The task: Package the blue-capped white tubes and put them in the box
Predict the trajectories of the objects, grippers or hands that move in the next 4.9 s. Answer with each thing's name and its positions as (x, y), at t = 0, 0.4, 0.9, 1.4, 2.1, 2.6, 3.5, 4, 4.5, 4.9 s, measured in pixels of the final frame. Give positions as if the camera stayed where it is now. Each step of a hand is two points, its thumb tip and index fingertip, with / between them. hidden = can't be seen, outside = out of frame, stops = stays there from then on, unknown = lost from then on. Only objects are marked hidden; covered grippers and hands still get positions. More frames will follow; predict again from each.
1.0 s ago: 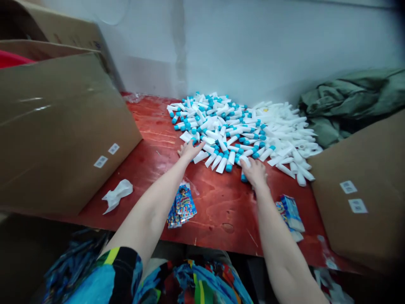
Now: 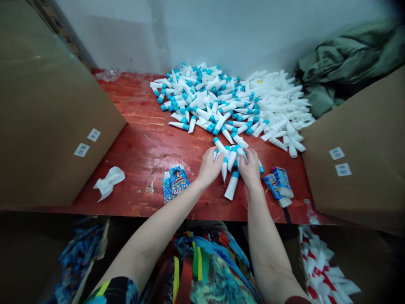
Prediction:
colorful printed sleeve: hidden hidden hidden hidden hidden hidden (180, 164) (178, 167) (182, 183) (187, 189)
crumpled white tissue: (109, 182) (109, 182) (109, 182) (109, 182) (109, 180) (136, 186) (124, 189) stops
right hand: (242, 155)/(241, 148) (233, 173)/(230, 169) (182, 185)/(178, 178) (183, 185)/(177, 183) (183, 188)/(182, 181) (140, 192)/(139, 189) (180, 158)/(184, 155) (180, 158)/(182, 160) (186, 179)/(190, 170) (189, 182)/(192, 174)

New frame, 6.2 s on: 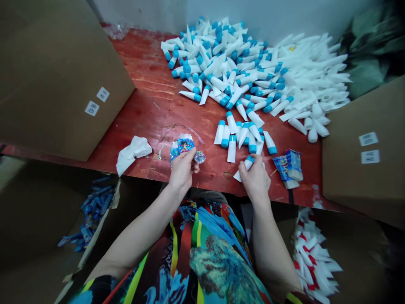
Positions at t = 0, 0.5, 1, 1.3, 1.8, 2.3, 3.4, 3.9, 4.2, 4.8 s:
white tube with blue cap: (244, 168) (206, 172) (205, 172) (204, 172) (203, 170) (198, 167) (182, 165) (71, 199) hidden hidden
colorful printed sleeve: (198, 157) (197, 159) (195, 159) (193, 158) (193, 156) (195, 160) (185, 169) (80, 198) hidden hidden
left hand: (198, 145)/(194, 155) (195, 147)/(194, 158) (192, 146)/(191, 159) (190, 146)/(189, 159) (200, 153)/(199, 167) (198, 158)/(199, 173) (184, 162)/(188, 169) (87, 185)/(70, 185) (136, 158)/(135, 154) (184, 154)/(182, 144)
right hand: (242, 162)/(252, 155) (202, 176)/(200, 158) (202, 174)/(200, 156) (200, 174)/(198, 156) (199, 172)/(197, 158) (199, 172)/(199, 160) (186, 182)/(192, 171) (240, 150)/(239, 148) (236, 151)/(235, 150) (234, 156)/(240, 144)

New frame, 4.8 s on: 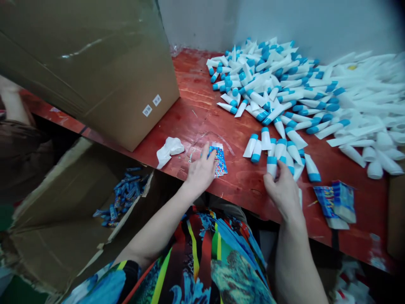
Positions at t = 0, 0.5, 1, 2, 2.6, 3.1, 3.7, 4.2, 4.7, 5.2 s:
white tube with blue cap: (271, 168) (240, 163) (240, 159) (238, 164) (235, 167) (230, 172) (225, 177) (222, 175) (219, 179) (195, 175)
colorful printed sleeve: (218, 159) (222, 162) (222, 167) (219, 168) (218, 171) (216, 166) (217, 166) (215, 163) (218, 175) (196, 178)
left hand: (213, 161)/(213, 151) (221, 168)/(226, 165) (224, 169)/(224, 173) (224, 164)/(218, 173) (221, 159)/(218, 172) (214, 157)/(211, 168) (216, 155)/(213, 170) (222, 162)/(218, 177) (217, 162)/(210, 154) (198, 168)/(190, 159)
right hand: (266, 173)/(274, 161) (233, 162)/(239, 165) (228, 162)/(235, 153) (224, 169)/(232, 161) (222, 168)/(229, 162) unknown

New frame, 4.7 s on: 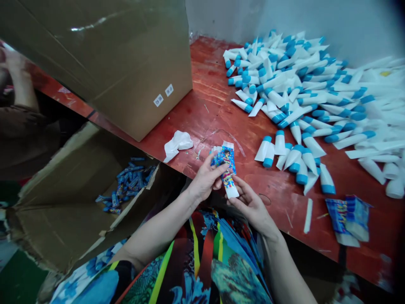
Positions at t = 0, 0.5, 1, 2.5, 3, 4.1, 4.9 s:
white tube with blue cap: (228, 181) (203, 174) (203, 171) hidden hidden hidden hidden
white tube with blue cap: (263, 149) (263, 149) (263, 149) (262, 145) (257, 156) (243, 161) (244, 160)
colorful printed sleeve: (228, 177) (204, 177) (206, 176) hidden hidden hidden hidden
left hand: (230, 163)/(220, 153) (208, 167)/(199, 156) (208, 162)/(201, 163) (135, 176)/(116, 173) (174, 148)/(171, 146) (224, 158)/(219, 161) (220, 155)/(217, 162)
right hand: (229, 196)/(228, 175) (221, 189)/(220, 179) (205, 190)/(202, 168) (253, 147)/(258, 143) (246, 156)/(249, 149) (231, 159)/(234, 158) (228, 161)/(231, 157)

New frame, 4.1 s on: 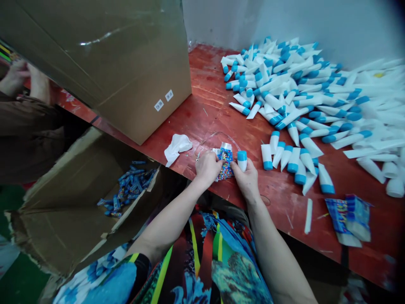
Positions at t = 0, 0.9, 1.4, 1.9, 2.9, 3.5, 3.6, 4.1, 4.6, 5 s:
white tube with blue cap: (242, 162) (242, 162) (243, 164) (233, 179) (228, 175) (227, 175) (227, 175) (222, 171) (145, 166) hidden
colorful printed sleeve: (225, 160) (220, 161) (225, 168) (221, 166) (223, 167) (225, 168) (227, 173) (224, 177) (149, 171) hidden
left hand: (223, 160)/(219, 163) (219, 157)/(217, 164) (229, 156)/(222, 169) (220, 153)/(213, 165) (225, 156)/(219, 169) (233, 169)/(227, 181) (230, 166)/(226, 173) (226, 166)/(218, 154) (156, 162)/(137, 154) (210, 159)/(207, 159)
right hand: (231, 161)/(233, 160) (227, 163)/(230, 158) (229, 164)/(233, 160) (233, 176)/(231, 164) (225, 177)/(226, 165) (230, 181)/(229, 170) (228, 182)/(227, 171) (224, 188)/(227, 178) (253, 164)/(247, 159) (268, 165)/(255, 159)

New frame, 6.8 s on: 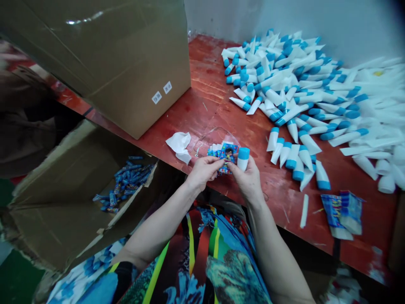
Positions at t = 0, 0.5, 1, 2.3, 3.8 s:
white tube with blue cap: (243, 160) (244, 161) hidden (228, 173) (224, 172)
colorful printed sleeve: (228, 157) (226, 162) (219, 166) (221, 159) (224, 168)
left hand: (227, 159)/(223, 164) (227, 154)/(225, 166) (222, 151)/(216, 163) (226, 157)/(220, 167) (226, 159)/(223, 174)

